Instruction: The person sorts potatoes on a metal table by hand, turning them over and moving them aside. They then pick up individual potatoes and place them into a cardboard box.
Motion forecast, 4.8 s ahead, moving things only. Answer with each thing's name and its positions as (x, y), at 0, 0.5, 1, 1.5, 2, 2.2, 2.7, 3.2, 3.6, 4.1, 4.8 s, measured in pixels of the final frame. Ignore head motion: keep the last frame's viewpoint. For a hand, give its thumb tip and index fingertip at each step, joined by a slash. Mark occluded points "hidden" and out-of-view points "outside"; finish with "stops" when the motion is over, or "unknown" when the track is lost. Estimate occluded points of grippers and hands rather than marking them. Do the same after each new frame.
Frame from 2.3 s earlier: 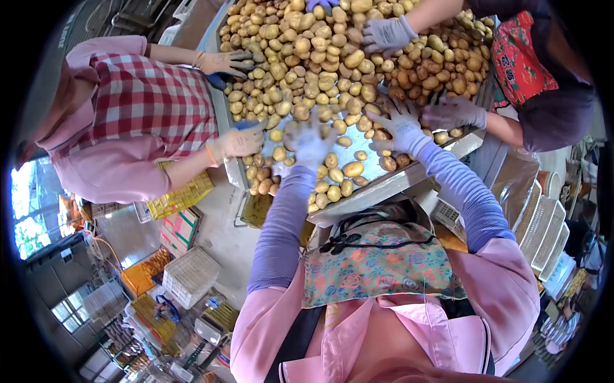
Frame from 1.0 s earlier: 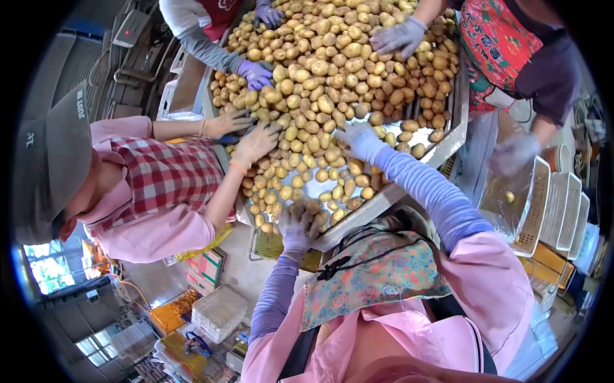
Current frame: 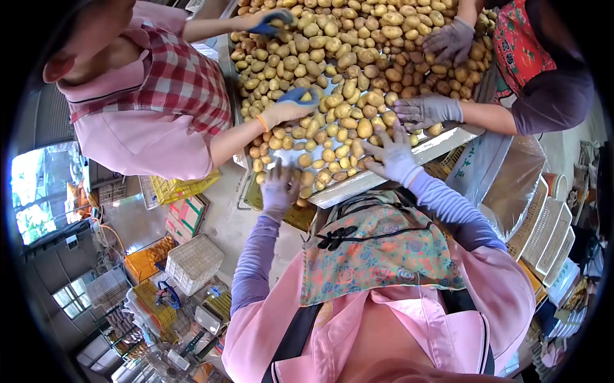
left hand: (299, 174)/(292, 159) (346, 135)/(336, 124) (291, 150)/(276, 134) (300, 157)/(291, 142) (330, 157)/(323, 139) (295, 157)/(287, 142) (330, 164)/(320, 145) (327, 149)/(323, 130) (327, 133)/(314, 115) (293, 182)/(286, 168) (322, 174)/(317, 158)
right hand: (370, 162)/(363, 140) (379, 152)/(363, 133) (317, 189)/(299, 176) (330, 113)/(320, 96) (379, 157)/(360, 135) (331, 179)/(311, 164) (341, 98)/(339, 92) (421, 142)/(425, 128) (483, 190)/(491, 179) (334, 178)/(316, 160) (363, 172)/(348, 150)

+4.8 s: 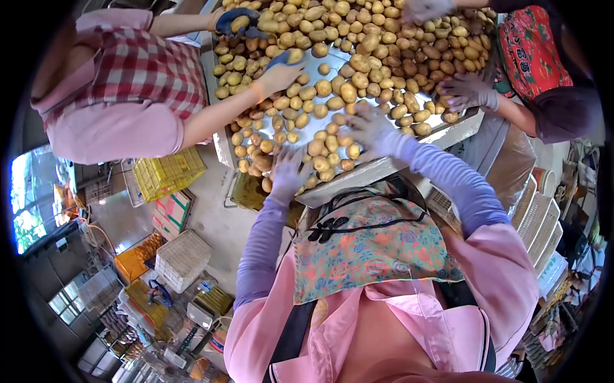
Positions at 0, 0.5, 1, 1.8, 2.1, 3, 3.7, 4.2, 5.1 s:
left hand: (311, 162)/(305, 144) (338, 152)/(321, 134) (294, 111)/(275, 100) (292, 131)/(278, 111) (340, 107)/(323, 84) (309, 135)/(299, 111) (312, 156)/(312, 135) (299, 120)/(279, 104) (308, 136)/(300, 118)
right hand: (358, 160)/(340, 135) (369, 93)/(367, 78) (521, 174)/(530, 174) (341, 138)/(327, 113) (357, 123)/(343, 108) (353, 51)/(354, 34) (368, 132)/(360, 89) (319, 136)/(312, 126) (367, 124)/(354, 84)

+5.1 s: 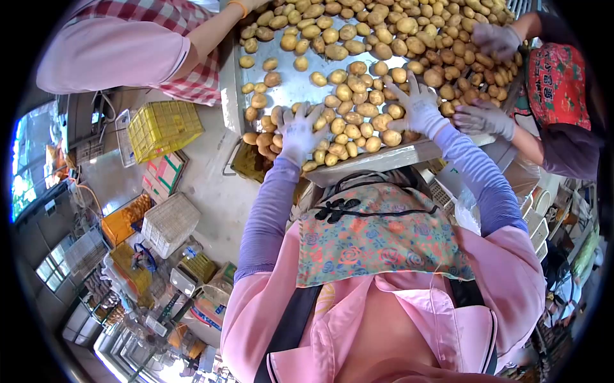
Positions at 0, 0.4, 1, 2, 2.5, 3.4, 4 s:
green sack on a metal frame stand: (286, 248) (286, 248) (286, 248) hidden hidden (285, 264) (295, 263)
left hand: (327, 124)/(321, 103) (278, 127)/(267, 104) (303, 148)/(303, 131) (319, 59)/(298, 49) (343, 150)/(337, 132) (302, 238)/(296, 233) (336, 274)/(323, 281)
right hand: (392, 123)/(386, 79) (327, 163)/(308, 127) (381, 143)/(376, 96) (364, 94)/(361, 65) (409, 137)/(414, 86) (272, 141)/(256, 122) (269, 175)/(245, 156)

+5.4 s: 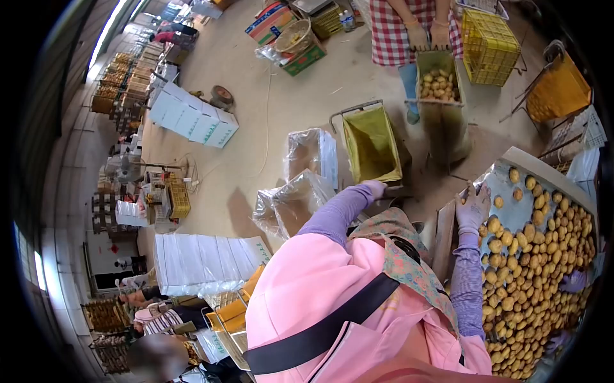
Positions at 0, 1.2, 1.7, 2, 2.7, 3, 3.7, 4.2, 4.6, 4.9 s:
green sack on a metal frame stand: (372, 146) (453, 162) (472, 153) stops
oval yellow potato: hidden hidden hidden hidden hidden hidden (468, 337) (458, 318) (451, 310) hidden
left hand: (383, 194)/(382, 190) (425, 199)/(424, 193) (501, 232)/(517, 223) (481, 251)/(495, 261) (476, 273)/(491, 275) (486, 214)/(506, 209) (472, 237)/(483, 239) (468, 261)/(488, 261) (502, 222)/(522, 218) (477, 273)/(492, 272)
right hand: (457, 195)/(470, 180) (467, 198)/(477, 186) (457, 256)/(476, 255) (462, 291)/(479, 300) (499, 276)/(514, 278) (465, 288)/(483, 296) (466, 325)/(474, 340) (459, 309)/(469, 312) (454, 308)/(457, 310) (386, 362)/(388, 376)

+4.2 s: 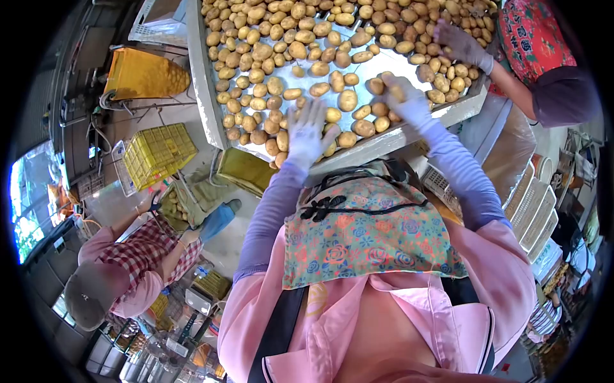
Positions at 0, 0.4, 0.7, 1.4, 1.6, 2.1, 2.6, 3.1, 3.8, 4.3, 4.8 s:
oval yellow potato: (395, 90) (391, 110) hidden hidden hidden hidden hidden hidden hidden hidden hidden
left hand: (330, 124)/(317, 98) (272, 112)/(252, 94) (337, 102)/(325, 83) (307, 117)/(295, 95) (273, 75)/(254, 59) (330, 115)/(327, 92) (296, 114)/(278, 94) (339, 108)/(327, 83) (307, 117)/(292, 91) (341, 89)/(338, 67) (281, 132)/(266, 113)
right hand: (386, 98)/(382, 80) (386, 108)/(388, 99) (485, 139)/(500, 125) (334, 138)/(325, 128) (413, 56)/(416, 48) (376, 71)/(380, 41) (315, 143)/(304, 125) (372, 104)/(361, 74) (326, 145)/(317, 132) (368, 58)/(365, 30) (312, 135)/(300, 104)

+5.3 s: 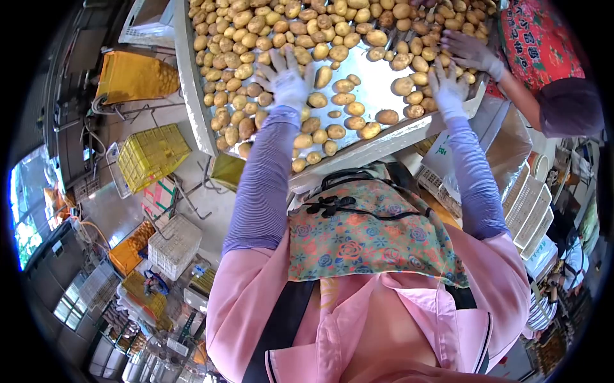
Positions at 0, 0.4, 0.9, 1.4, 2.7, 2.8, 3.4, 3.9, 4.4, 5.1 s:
left hand: (312, 66)/(292, 48) (316, 150)/(317, 129) (264, 118)/(246, 104) (301, 153)/(297, 131) (296, 119)/(279, 101) (298, 120)/(287, 99) (331, 92)/(317, 68) (275, 151)/(263, 130) (284, 74)/(260, 59) (250, 144)/(237, 124)
right hand: (421, 72)/(437, 55) (359, 123)/(355, 88) (304, 155)/(289, 146) (346, 91)/(340, 64) (323, 152)/(310, 143) (350, 120)/(340, 109) (348, 39)/(344, 16) (305, 148)/(299, 131) (417, 67)/(429, 49) (310, 146)/(295, 116)

